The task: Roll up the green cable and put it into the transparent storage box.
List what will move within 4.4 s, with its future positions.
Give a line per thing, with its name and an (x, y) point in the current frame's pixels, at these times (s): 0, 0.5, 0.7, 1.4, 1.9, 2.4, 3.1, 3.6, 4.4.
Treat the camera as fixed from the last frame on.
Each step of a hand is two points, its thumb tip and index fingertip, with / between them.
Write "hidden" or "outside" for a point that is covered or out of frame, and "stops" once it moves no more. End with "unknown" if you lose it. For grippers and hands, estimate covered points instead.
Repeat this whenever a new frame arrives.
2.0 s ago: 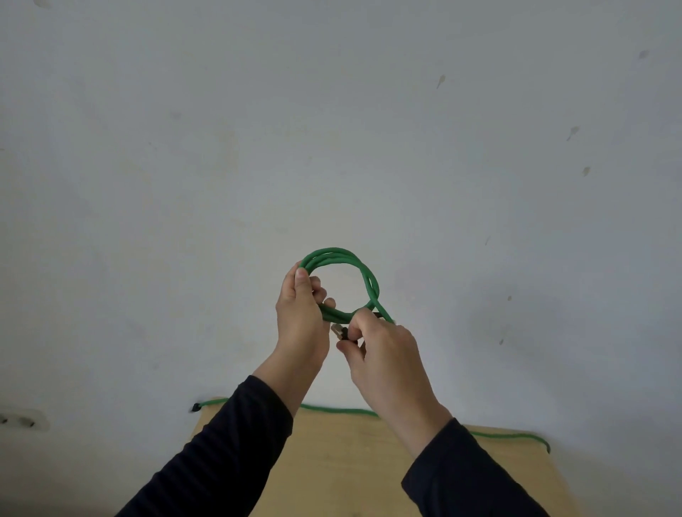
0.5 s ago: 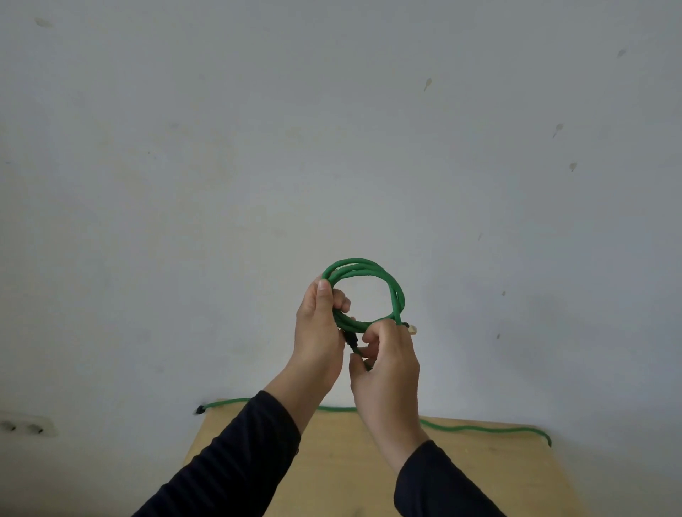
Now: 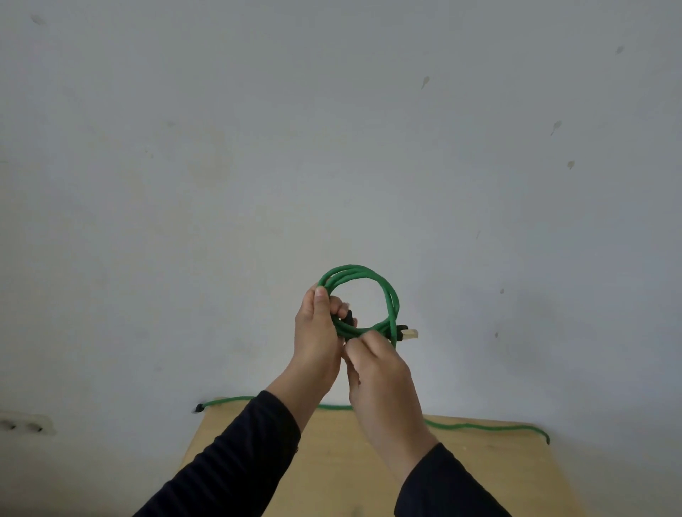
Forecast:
green network cable: (360, 302) (373, 333) (372, 335) (358, 370) (358, 425) outside outside outside outside
left hand: (322, 288)/(340, 293) (344, 301)/(371, 299) (342, 301)/(364, 310) (326, 336)/(346, 338) (333, 391)/(341, 391) outside outside outside (225, 460)/(226, 445)
right hand: (353, 364)/(346, 363) (375, 316)/(365, 316) (369, 327)/(359, 318) (360, 336)/(361, 317) (375, 394)/(372, 381) outside outside outside (292, 454)/(302, 424)

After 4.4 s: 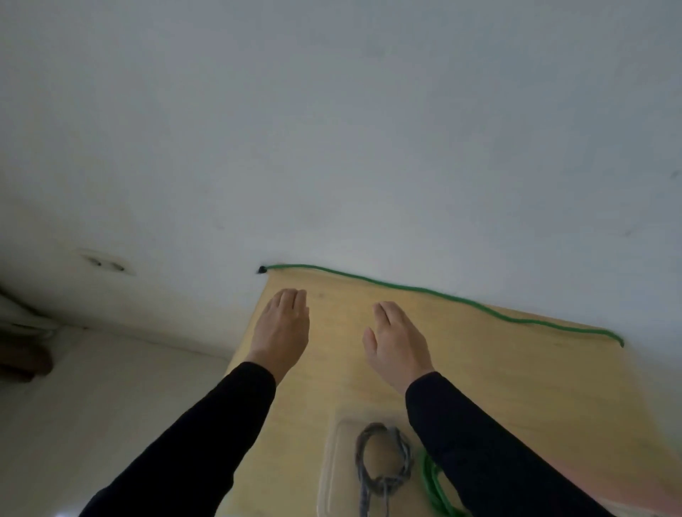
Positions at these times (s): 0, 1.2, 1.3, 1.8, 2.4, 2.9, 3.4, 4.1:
green network cable: (437, 293) (397, 242) (415, 223) (443, 236) (528, 183) (437, 123) (492, 185) (408, 163)
left hand: (298, 320)/(298, 307) (303, 206)/(312, 209) (332, 200)/(345, 201) (405, 137)/(431, 117) (566, 185)/(602, 201) outside (548, 157)/(589, 172) (456, 82)/(472, 86)
right hand: (367, 325)/(376, 299) (389, 229)/(386, 221) (411, 212)/(407, 203) (480, 258)/(471, 226) (589, 158)/(586, 166) (523, 172)/(492, 186) (592, 122)/(597, 132) (506, 183)/(479, 161)

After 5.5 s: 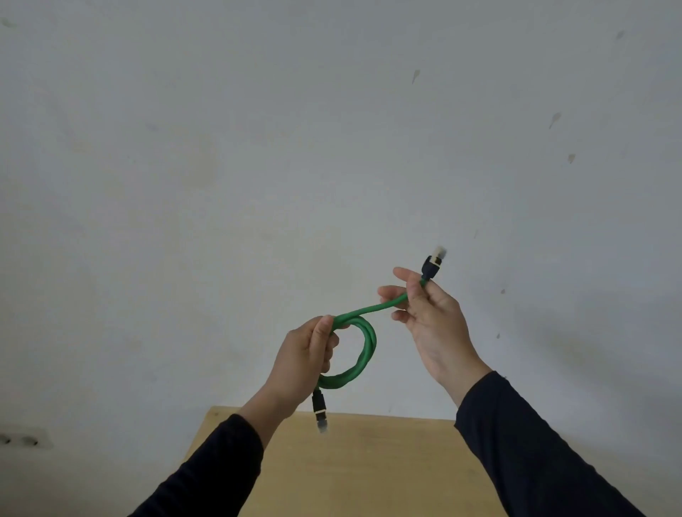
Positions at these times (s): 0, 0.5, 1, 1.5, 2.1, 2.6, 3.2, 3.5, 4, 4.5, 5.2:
green network cable: (350, 348) (353, 356) (354, 362) (362, 343) (363, 333) (363, 344) (368, 363) (361, 367) (350, 366) (345, 351) (345, 349)
left hand: (328, 315)/(347, 335) (340, 316)/(355, 340) (347, 322)/(349, 350) (352, 306)/(351, 333) (334, 298)/(351, 310) (343, 307)/(356, 326) (348, 320)/(360, 339) (350, 323)/(355, 349) (339, 351)/(343, 358) (334, 313)/(345, 337) (338, 316)/(354, 332)
right hand: (410, 276)/(391, 270) (423, 274)/(407, 262) (398, 293)/(382, 287) (376, 328)/(398, 339) (393, 310)/(401, 342) (382, 333)/(360, 342) (366, 343)/(353, 323) (360, 336)/(358, 328) (335, 349)/(328, 338) (339, 349)/(332, 342) (347, 351)/(351, 349)

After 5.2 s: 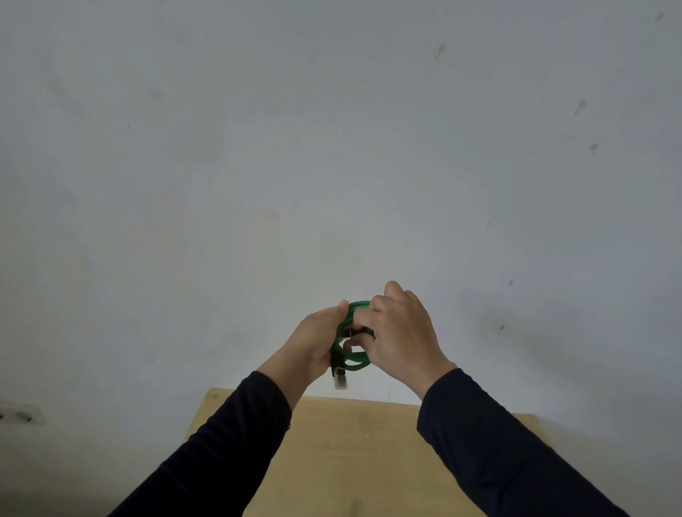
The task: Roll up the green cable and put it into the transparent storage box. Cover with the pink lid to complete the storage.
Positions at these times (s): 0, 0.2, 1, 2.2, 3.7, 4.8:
green network cable: (353, 336) (359, 330) (359, 471) outside outside hidden
left hand: (347, 302)/(364, 319) (342, 297)/(363, 308) (340, 440)/(343, 433) outside outside outside
right hand: (355, 338)/(359, 336) (351, 325)/(353, 310) (384, 438)/(375, 426) outside outside outside

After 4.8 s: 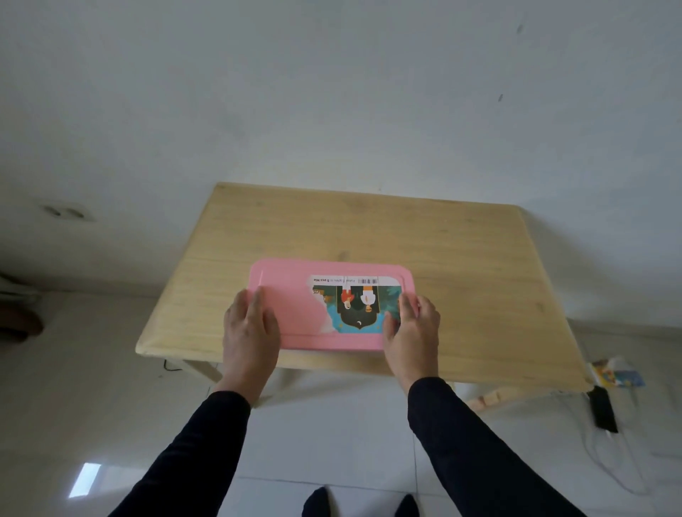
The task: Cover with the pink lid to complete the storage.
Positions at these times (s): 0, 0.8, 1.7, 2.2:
pink lid with picture sticker: (331, 304) (326, 292) (346, 191) (344, 187)
left hand: (265, 311)/(262, 294) (261, 298)/(261, 275) (296, 194)/(293, 181) (296, 184)/(289, 169)
right hand: (388, 318)/(402, 299) (385, 302)/(395, 283) (391, 199)/(397, 186) (390, 190)/(398, 180)

